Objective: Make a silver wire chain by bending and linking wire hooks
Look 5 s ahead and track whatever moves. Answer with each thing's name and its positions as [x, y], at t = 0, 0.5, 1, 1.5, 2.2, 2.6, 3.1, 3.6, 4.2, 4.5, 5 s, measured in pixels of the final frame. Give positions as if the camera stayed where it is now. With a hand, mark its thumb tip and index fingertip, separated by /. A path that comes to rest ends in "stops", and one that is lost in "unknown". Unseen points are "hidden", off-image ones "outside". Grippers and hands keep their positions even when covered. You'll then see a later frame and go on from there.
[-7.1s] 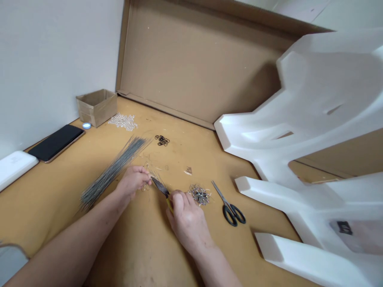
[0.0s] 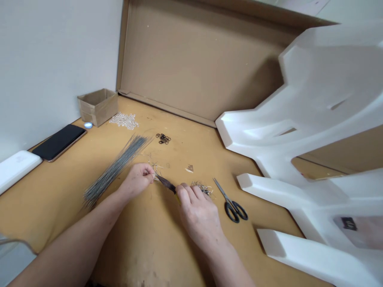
right hand: [187, 193]/[175, 191] [187, 192]/[176, 189] [189, 195]/[178, 192] [195, 199]/[181, 198] [190, 201]/[181, 194] [188, 202]/[183, 196] [188, 203]/[181, 198] [187, 199]/[178, 197] [185, 198]/[177, 194] [185, 197]/[176, 193] [188, 198]/[178, 198]

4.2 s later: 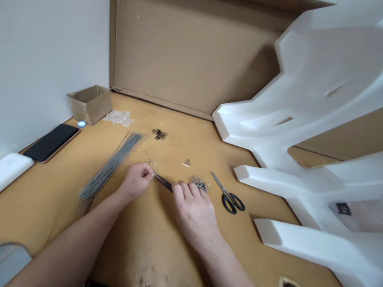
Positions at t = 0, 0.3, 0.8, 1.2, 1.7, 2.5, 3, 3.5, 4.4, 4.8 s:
yellow-handled pliers: [170, 187] [169, 186] [170, 188] [171, 187] [171, 186] [169, 185] [169, 184] [169, 185] [177, 192] [182, 191]
silver wire chain: [153, 175] [154, 174] [153, 174] [153, 174] [152, 175] [150, 178] [149, 177] [149, 177] [154, 182] [155, 180]
left hand: [153, 175]/[152, 177] [152, 174]/[151, 177] [151, 175]/[152, 176] [151, 175]/[151, 176] [152, 175]/[151, 175] [152, 176]/[149, 175] [150, 175]/[148, 175] [149, 176]/[148, 176] [150, 184]/[151, 184] [153, 181]/[152, 182]
right hand: [182, 192]/[173, 189] [182, 191]/[173, 188] [185, 192]/[175, 192] [183, 191]/[174, 191] [183, 191]/[174, 188] [181, 190]/[172, 188] [178, 189]/[172, 186] [178, 189]/[171, 186] [188, 197]/[184, 201] [193, 199]/[189, 196]

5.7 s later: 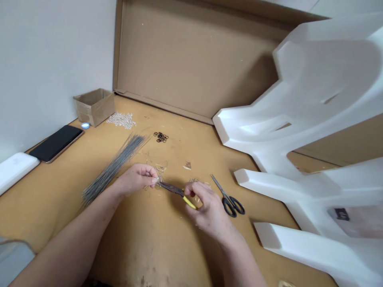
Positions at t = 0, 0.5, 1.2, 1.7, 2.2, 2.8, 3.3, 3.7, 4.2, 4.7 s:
yellow-handled pliers: [182, 194] [183, 191] [181, 192] [176, 191] [172, 191] [178, 188] [179, 190] [180, 194] stops
silver wire chain: [158, 183] [158, 181] [157, 182] [156, 178] [157, 174] [156, 175] [157, 180] [157, 185] [156, 189] [158, 186]
left hand: [157, 180]/[154, 182] [158, 178]/[155, 180] [158, 179]/[156, 180] [158, 174]/[154, 176] [157, 171]/[155, 174] [156, 169]/[152, 173] [156, 177]/[153, 179] [155, 182]/[153, 183] [155, 186]/[152, 186] [156, 183]/[154, 181]
right hand: [192, 202]/[188, 199] [193, 200]/[188, 196] [190, 197]/[188, 199] [181, 197]/[182, 198] [168, 195]/[176, 198] [180, 192]/[182, 195] [183, 190]/[182, 195] [183, 191]/[183, 198] stops

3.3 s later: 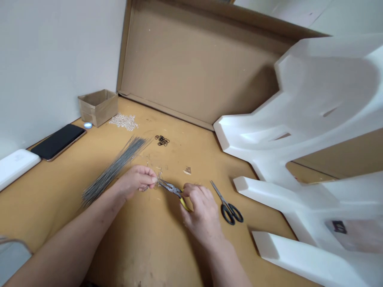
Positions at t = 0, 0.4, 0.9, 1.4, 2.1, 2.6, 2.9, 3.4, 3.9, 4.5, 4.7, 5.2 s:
silver wire chain: [158, 183] [158, 189] [157, 192] [158, 190] [160, 186] [160, 179] [159, 178] [160, 180] [163, 182] [171, 190] stops
left hand: [157, 180]/[153, 182] [156, 186]/[154, 186] [155, 190]/[152, 190] [157, 187]/[155, 184] [162, 183]/[156, 182] [161, 176]/[158, 181] [161, 175]/[158, 179] [160, 174]/[157, 179] [163, 179]/[161, 181] [167, 190]/[166, 189] stops
right hand: [183, 195]/[183, 200] [183, 196]/[183, 203] [183, 198]/[181, 205] [182, 197]/[184, 206] [186, 198]/[185, 205] [183, 202]/[181, 207] [180, 199]/[181, 204] [191, 197]/[189, 199] [172, 195]/[183, 194] [174, 193]/[183, 193] stops

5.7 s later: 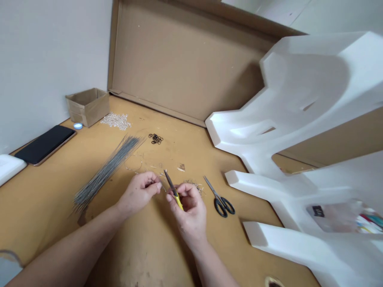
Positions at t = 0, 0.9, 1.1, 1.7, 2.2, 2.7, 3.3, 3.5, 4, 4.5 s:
silver wire chain: [163, 187] [156, 185] [155, 186] [155, 182] [153, 185] [154, 184] [154, 185] [154, 185] [154, 187] [152, 191]
left hand: [161, 185]/[159, 188] [155, 183]/[151, 185] [156, 183]/[151, 185] [154, 179]/[149, 183] [150, 181]/[148, 185] [150, 182]/[148, 186] [150, 181]/[148, 186] [150, 181]/[149, 185] [149, 184]/[147, 188] [150, 189]/[148, 190]
right hand: [169, 194]/[178, 193] [183, 194]/[175, 192] [181, 196]/[175, 192] [183, 197]/[177, 193] [183, 201]/[175, 198] [183, 201]/[175, 199] [183, 201]/[174, 198] [182, 200]/[174, 197] [183, 200]/[172, 199] [181, 199]/[173, 202]

